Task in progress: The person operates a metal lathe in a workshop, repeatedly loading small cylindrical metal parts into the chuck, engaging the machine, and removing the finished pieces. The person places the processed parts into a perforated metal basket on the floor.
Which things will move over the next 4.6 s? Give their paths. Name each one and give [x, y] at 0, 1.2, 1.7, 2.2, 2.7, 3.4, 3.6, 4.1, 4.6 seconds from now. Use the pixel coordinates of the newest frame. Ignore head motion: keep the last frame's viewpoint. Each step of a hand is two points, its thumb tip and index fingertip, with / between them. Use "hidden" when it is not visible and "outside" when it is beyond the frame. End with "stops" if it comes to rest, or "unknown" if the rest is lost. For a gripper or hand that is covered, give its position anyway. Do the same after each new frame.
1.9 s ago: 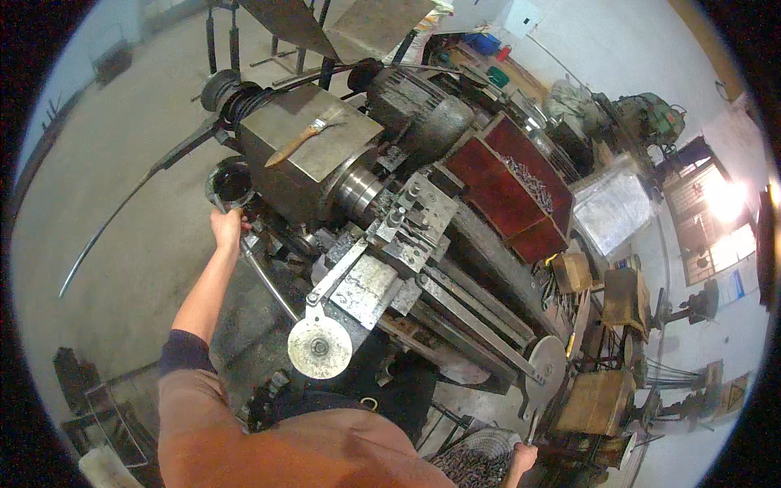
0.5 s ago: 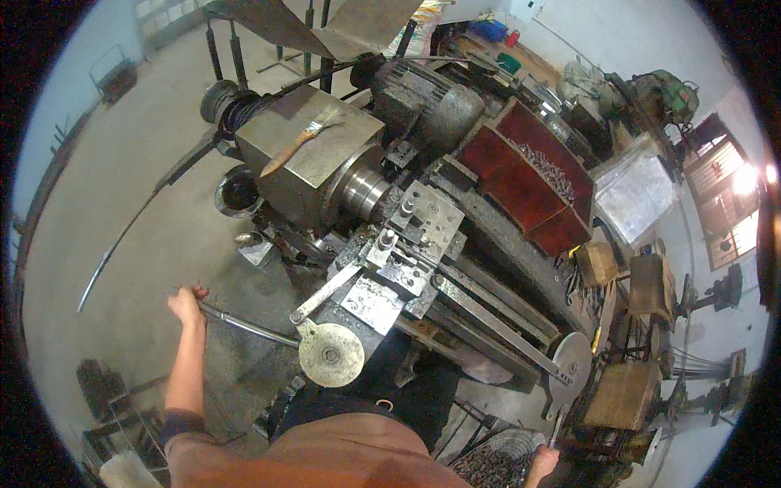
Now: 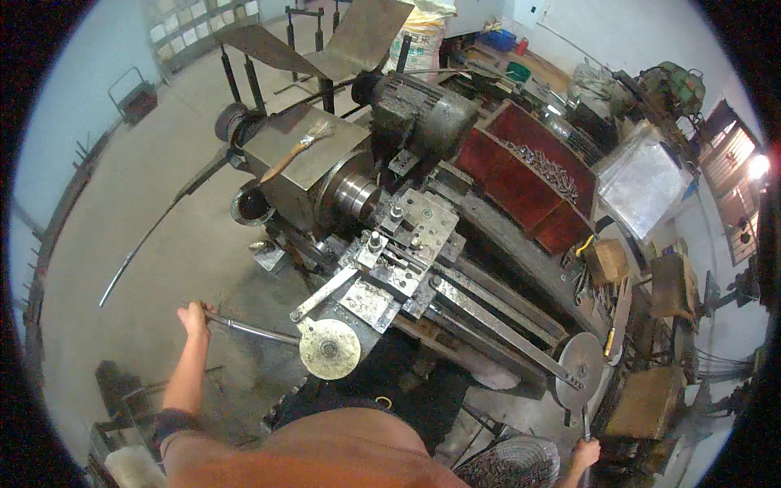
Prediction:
long curved steel collet lever: [165, 212] [165, 212] [167, 222] [157, 268] [157, 268] [157, 268] [157, 268] [182, 254] [170, 213]
steel carriage feed lever with grey disc: [586, 427] [599, 442] [599, 442] [599, 442] [599, 442] [599, 442] [599, 442] hidden hidden
lathe carriage with tool block: [408, 242] [391, 244] stops
small cylindrical metal part: hidden hidden hidden [338, 215] [378, 254] [355, 270] [385, 210] hidden hidden
left hand: [198, 303]/[198, 302] [265, 259]/[261, 252] [153, 237]/[150, 247] [231, 225]/[238, 228] [381, 260]/[378, 262] [346, 276]/[346, 283] [257, 244]/[263, 236] [177, 288]/[175, 278] [145, 234]/[146, 230]
right hand: [583, 441]/[590, 445] [575, 362]/[581, 344] [374, 214]/[384, 205] [357, 257]/[342, 231] [379, 293]/[378, 275] [375, 289]/[365, 279] [392, 221]/[389, 210] [383, 211]/[388, 205] [392, 211]/[398, 209]

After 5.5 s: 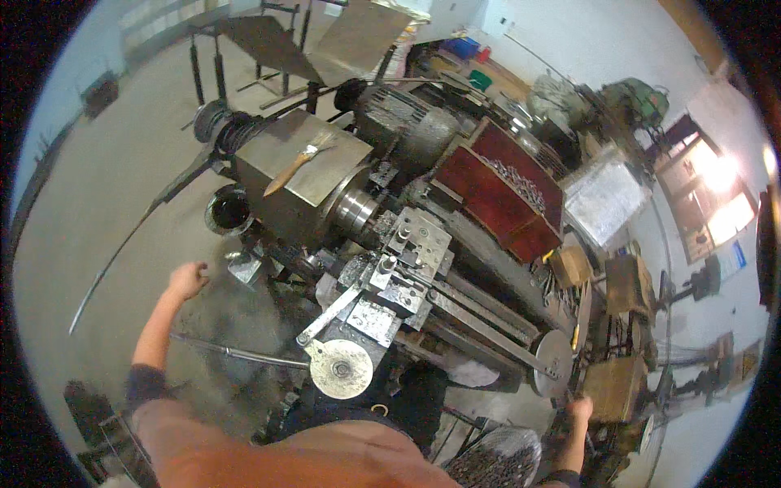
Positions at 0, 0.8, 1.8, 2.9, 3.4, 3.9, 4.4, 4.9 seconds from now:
long curved steel collet lever: [139, 222] [139, 222] [139, 222] [139, 222] [139, 222] [139, 222] [129, 257] [160, 283]
chrome cross-slide lever with pale disc: [238, 354] [246, 346] [270, 305] [268, 301] [265, 294] stops
steel carriage feed lever with grey disc: [571, 400] [546, 423] [559, 415] [579, 414] stops
lathe carriage with tool block: [410, 259] [410, 256] [418, 246] stops
left hand: [206, 281]/[203, 268] [180, 291]/[180, 287] [227, 237]/[227, 229] [229, 232]/[220, 222] [253, 258]/[244, 261] [239, 269]/[236, 267] [107, 276]/[108, 286] [156, 315]/[146, 317]
right hand: [570, 400]/[577, 399] [538, 440]/[542, 440] [557, 429]/[561, 432] [562, 410]/[579, 404] [520, 424]/[528, 420] [532, 332]/[535, 314] [371, 237]/[371, 228] [392, 262]/[387, 235]

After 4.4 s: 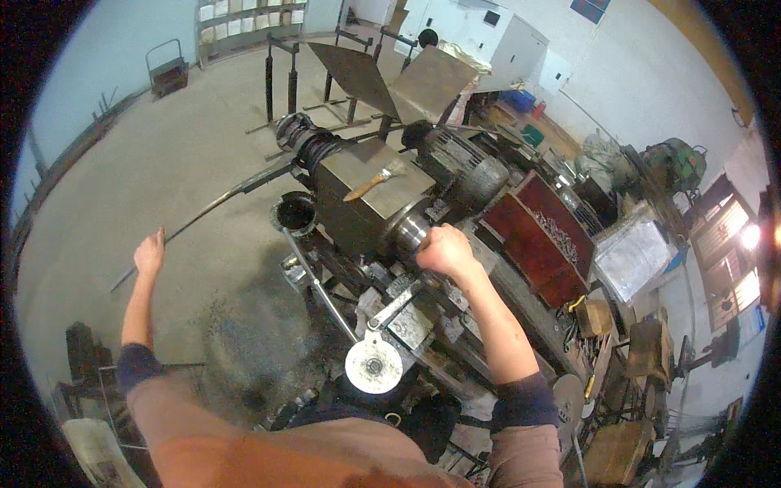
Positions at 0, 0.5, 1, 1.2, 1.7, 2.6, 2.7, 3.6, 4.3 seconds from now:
long curved steel collet lever: [192, 221] [227, 247] [314, 244] stops
small cylindrical metal part: hidden [440, 245] [470, 377] [472, 376] [474, 368] [511, 387] [507, 434] hidden hidden
left hand: [163, 230]/[159, 241] [208, 276]/[196, 276] [459, 378]/[475, 371] [464, 381]/[476, 374] [464, 372]/[474, 366] [334, 275]/[333, 268] [337, 271]/[336, 263] [331, 276]/[332, 270] [493, 385]/[472, 377]
right hand: [427, 256]/[427, 250] [444, 275]/[444, 252] [475, 416]/[463, 383] [476, 415]/[463, 386] [483, 406]/[465, 378] [504, 395]/[512, 378] [501, 441]/[510, 429] outside/[492, 484] [476, 416]/[487, 389]

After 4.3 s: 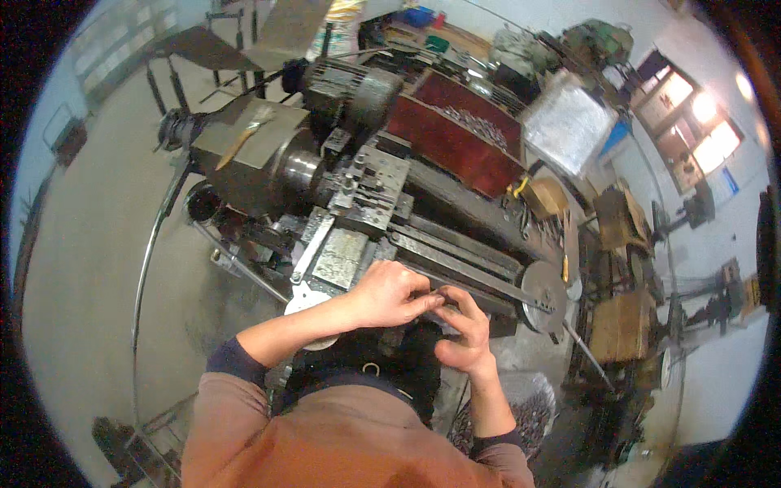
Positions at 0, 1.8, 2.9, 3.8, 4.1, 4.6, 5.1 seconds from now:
long curved steel collet lever: [146, 256] [122, 242] [122, 235] stops
steel carriage feed lever with grey disc: [588, 355] [588, 355] [588, 355] [578, 341] [581, 347] [559, 373] [556, 375]
small cylindrical metal part: [437, 296] [330, 184] hidden hidden hidden hidden hidden
left hand: [439, 301]/[414, 299] [109, 277]/[106, 276] [216, 268]/[217, 253] [200, 250]/[194, 244] [201, 227]/[203, 234] [218, 230]/[214, 231] [219, 227]/[215, 226]
right hand: [437, 340]/[435, 307] [339, 188]/[336, 182] [510, 298]/[508, 281] [574, 352]/[585, 342] [577, 355]/[581, 355] [556, 401]/[562, 404] [549, 404]/[556, 407]

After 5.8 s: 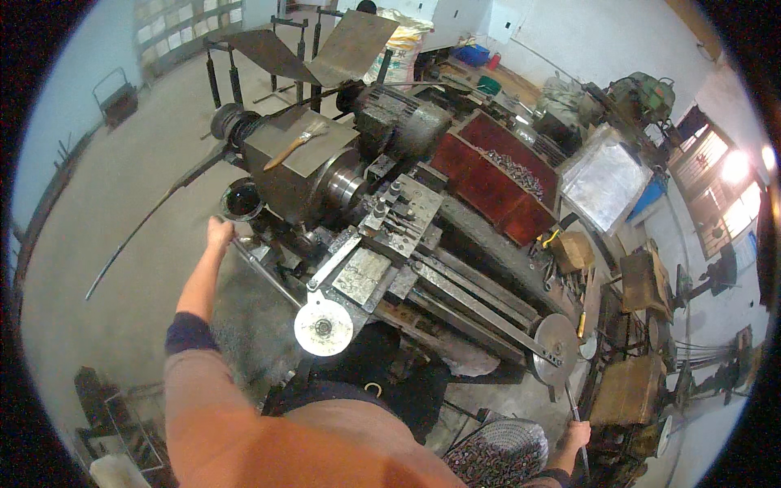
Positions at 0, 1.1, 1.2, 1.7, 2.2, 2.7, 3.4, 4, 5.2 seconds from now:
long curved steel collet lever: [159, 205] [159, 205] [159, 205] [159, 205] [159, 205] [159, 205] [182, 236] [151, 252] [172, 238]
chrome cross-slide lever with pale disc: [265, 272] [246, 310] [243, 313] [236, 314] stops
steel carriage feed lever with grey disc: [576, 417] [554, 413] [561, 411] [588, 404] [590, 410] stops
lathe carriage with tool block: [402, 216] [394, 234] stops
left hand: [226, 227]/[224, 226] [188, 283]/[182, 279] [184, 287]/[180, 285] [194, 267]/[189, 264] [263, 250]/[256, 252] [235, 235]/[233, 229] [177, 265]/[167, 275] [348, 213]/[366, 225] [161, 274]/[155, 271]
right hand: [576, 424]/[580, 428] [546, 428]/[557, 430] [555, 422]/[565, 424] [576, 397]/[593, 395] [536, 423]/[544, 418] [510, 267]/[513, 249] [364, 204]/[373, 199] [363, 255]/[355, 225] [373, 209]/[370, 202]

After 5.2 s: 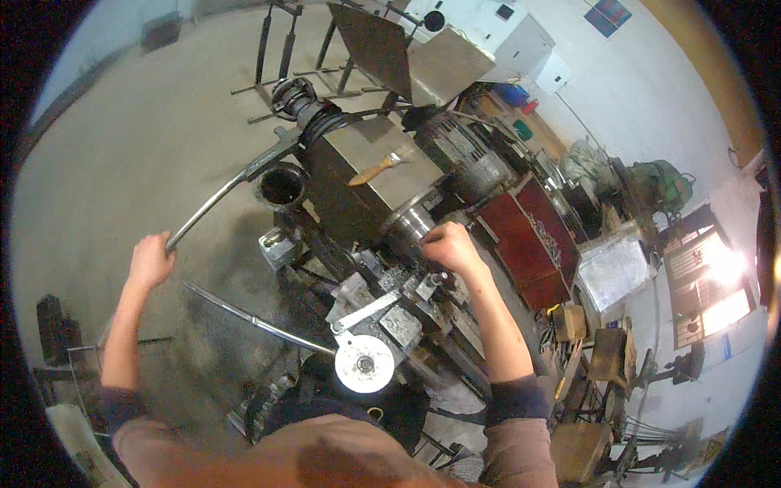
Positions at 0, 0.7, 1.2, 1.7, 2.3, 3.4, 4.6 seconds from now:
long curved steel collet lever: [195, 217] [174, 174] [182, 159] [185, 170] stops
chrome cross-slide lever with pale disc: [259, 321] [259, 321] [259, 321] [259, 321] [259, 321] [267, 323] [301, 291]
steel carriage feed lever with grey disc: [552, 460] [552, 460] [552, 460] [552, 460] [546, 447] [518, 464] [518, 462]
lathe carriage with tool block: [436, 290] [436, 290] [436, 290] [436, 290] [436, 290] [450, 276] [455, 269]
left hand: [168, 251]/[161, 245] [138, 195]/[137, 192] [137, 179]/[136, 176] [262, 236]/[257, 229] [216, 254]/[216, 238] [193, 251]/[195, 247] [272, 208]/[265, 199]
right hand: [429, 252]/[424, 241] [432, 251]/[430, 243] [513, 347]/[516, 332] [527, 424]/[529, 414] [543, 445]/[553, 437] [507, 480]/[507, 485] [508, 478]/[511, 484]

